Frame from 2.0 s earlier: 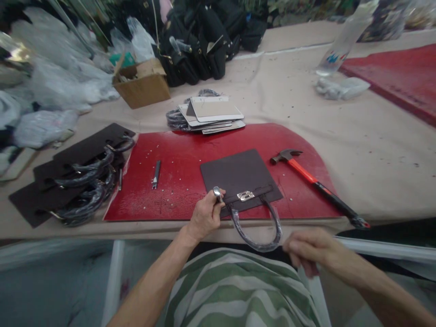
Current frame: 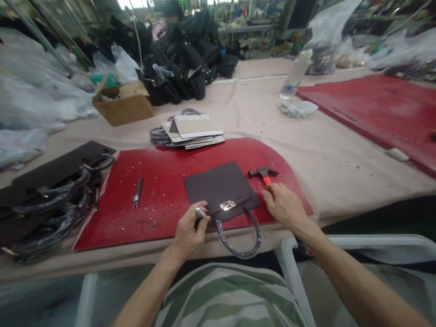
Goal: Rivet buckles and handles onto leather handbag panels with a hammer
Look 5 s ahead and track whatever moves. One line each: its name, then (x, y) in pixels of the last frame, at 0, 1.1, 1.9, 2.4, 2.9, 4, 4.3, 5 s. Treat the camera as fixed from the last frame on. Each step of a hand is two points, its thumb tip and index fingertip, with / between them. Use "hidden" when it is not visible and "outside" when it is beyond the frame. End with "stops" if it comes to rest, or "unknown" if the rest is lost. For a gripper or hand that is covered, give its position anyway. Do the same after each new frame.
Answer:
dark leather bag panel with handle: (221, 195) (207, 201) (204, 200) (203, 201) (205, 206) (203, 205) (201, 207) (200, 200)
wide pronged metal punch: (200, 213) (208, 187) (202, 191) (205, 191) (205, 192) (209, 196) (210, 196) (220, 207)
left hand: (205, 217)/(207, 213) (222, 193)/(222, 191) (216, 199)/(216, 197) (218, 198)/(220, 196) (219, 200)/(220, 197) (220, 204)/(222, 199) (220, 205)/(223, 200) (224, 213)/(227, 208)
right hand: (263, 191)/(265, 193) (230, 212)/(228, 207) (225, 212)/(222, 206) (226, 213)/(223, 207) (228, 221)/(226, 220) (228, 206)/(227, 218) (227, 204)/(226, 218) (262, 205)/(262, 206)

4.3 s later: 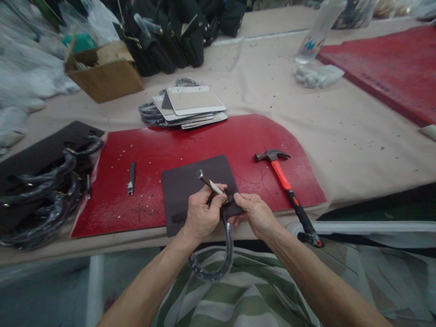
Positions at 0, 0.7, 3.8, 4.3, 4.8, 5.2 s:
claw hammer with orange and black handle: (288, 189) (287, 184) (282, 177) stops
wide pronged metal punch: (211, 184) (223, 197) hidden hidden (229, 196) (229, 196)
left hand: (222, 194)/(225, 189) (227, 202)/(230, 197) (106, 183)/(103, 179) (86, 188)/(93, 183) (114, 180)/(119, 182) (182, 204)/(181, 200)
right hand: (231, 194)/(229, 208) (270, 193)/(270, 194) unknown

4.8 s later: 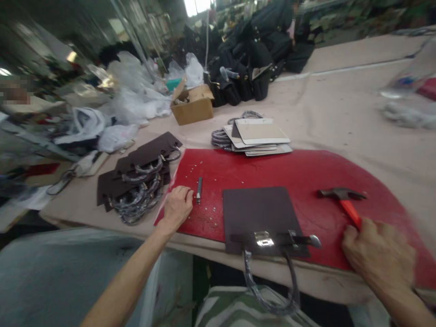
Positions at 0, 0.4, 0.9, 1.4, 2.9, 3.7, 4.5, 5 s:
dark leather bag panel with handle: (262, 223) (262, 223) (262, 223) (262, 223) (256, 221) (270, 217) stops
wide pronged metal punch: (305, 240) (305, 240) (308, 242) (277, 216) (210, 194) stops
left hand: (190, 192)/(191, 193) (244, 230)/(243, 226) (312, 248)/(312, 242) (287, 224)/(289, 223) (232, 248)/(239, 249) (247, 247)/(252, 232) (201, 194)/(196, 199) (209, 199)/(202, 197)
right hand: (353, 225)/(354, 225) (349, 228)/(357, 226) (304, 249)/(292, 230) (296, 246)/(287, 230) (296, 246)/(284, 250) (290, 251)/(287, 236) (288, 248)/(286, 232) (287, 250)/(287, 232)

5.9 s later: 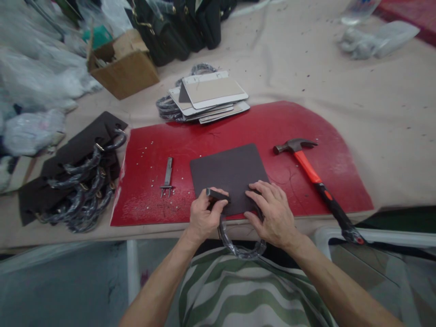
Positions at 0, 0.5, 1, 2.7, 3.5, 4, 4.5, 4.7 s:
claw hammer with orange and black handle: (316, 181) (316, 181) (316, 181) (311, 236) (316, 194) stops
dark leather bag panel with handle: (230, 182) (230, 182) (230, 182) (230, 182) (230, 182) (231, 198) stops
narrow dark metal punch: (217, 195) (219, 199) (221, 198) (227, 197) (224, 202) (214, 208) (219, 218) (219, 213)
left hand: (224, 199)/(224, 195) (225, 201)/(228, 198) (226, 200)/(228, 198) (229, 202)/(233, 198) (227, 204)/(230, 200) (219, 212)/(222, 209) (226, 221)/(229, 217) (224, 218)/(227, 215)
right hand: (247, 210)/(246, 194) (248, 210)/(247, 195) (249, 211)/(246, 194) (316, 249)/(324, 256) (277, 212)/(276, 213) (254, 236)/(255, 240) (246, 216)/(240, 223) (247, 223)/(246, 229)

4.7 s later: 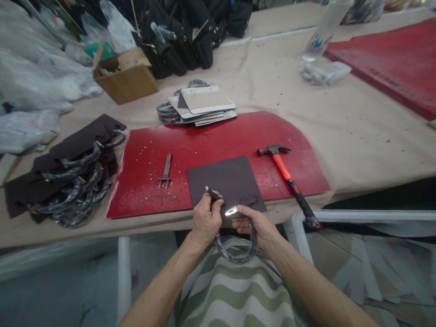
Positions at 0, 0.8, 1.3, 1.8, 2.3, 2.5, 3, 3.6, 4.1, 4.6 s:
left hand: (217, 200)/(219, 197) (217, 199)/(217, 195) (217, 199)/(217, 195) (217, 197)/(216, 194) (225, 196)/(222, 192) (226, 195)/(222, 191) (224, 196)/(220, 192) stops
right hand: (236, 206)/(236, 213) (254, 207)/(249, 211) (265, 211)/(257, 209) (235, 228)/(229, 220) (233, 212)/(229, 204) (233, 212)/(228, 208) (233, 213)/(233, 223) (230, 210)/(228, 218) (230, 209)/(225, 203) unknown

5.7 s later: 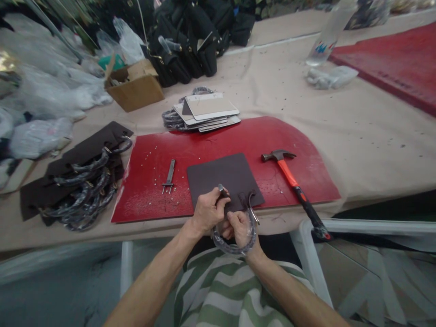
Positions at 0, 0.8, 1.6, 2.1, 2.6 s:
claw hammer with orange and black handle: (294, 185) (296, 187) hidden hidden (288, 175)
narrow dark metal punch: (223, 191) (228, 192) (226, 189) (221, 185) (215, 181)
right hand: (227, 209)/(227, 221) (288, 185)/(293, 185) unknown

